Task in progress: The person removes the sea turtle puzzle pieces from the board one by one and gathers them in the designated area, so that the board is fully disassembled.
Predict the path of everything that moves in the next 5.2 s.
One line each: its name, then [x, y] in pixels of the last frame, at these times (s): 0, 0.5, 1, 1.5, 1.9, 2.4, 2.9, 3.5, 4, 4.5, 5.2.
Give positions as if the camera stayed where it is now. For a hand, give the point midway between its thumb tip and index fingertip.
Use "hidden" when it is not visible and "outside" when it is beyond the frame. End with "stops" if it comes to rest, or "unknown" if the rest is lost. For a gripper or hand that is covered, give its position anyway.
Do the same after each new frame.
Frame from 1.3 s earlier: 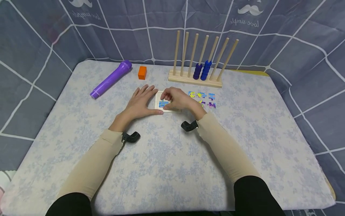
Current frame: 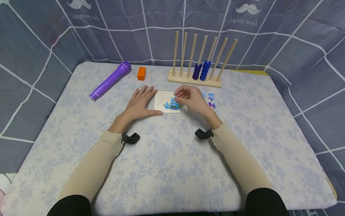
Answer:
light blue corner puzzle piece: [175, 102] [191, 108] [191, 112] stops
blue and green edge puzzle piece: [169, 106] [169, 106] [169, 106] [169, 106] [169, 106] [169, 106] [169, 106] [168, 105] [178, 105] [197, 111] [201, 113]
right hand: [173, 97] [190, 104] [190, 111] [190, 114] [190, 114] [190, 109] [170, 104] [166, 105] [179, 105] [199, 112] [202, 114]

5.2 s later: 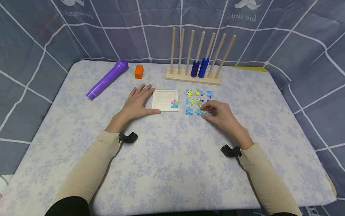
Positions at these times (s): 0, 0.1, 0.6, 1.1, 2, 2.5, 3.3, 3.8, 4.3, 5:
pink, green and blue corner puzzle piece: [175, 104] [175, 104] [175, 104] [175, 104] [175, 104] [185, 105] [211, 111] stops
right hand: [200, 112] [200, 113] [202, 110] [182, 103] [171, 104] [182, 103] [209, 111] [209, 113] [209, 113] [217, 101]

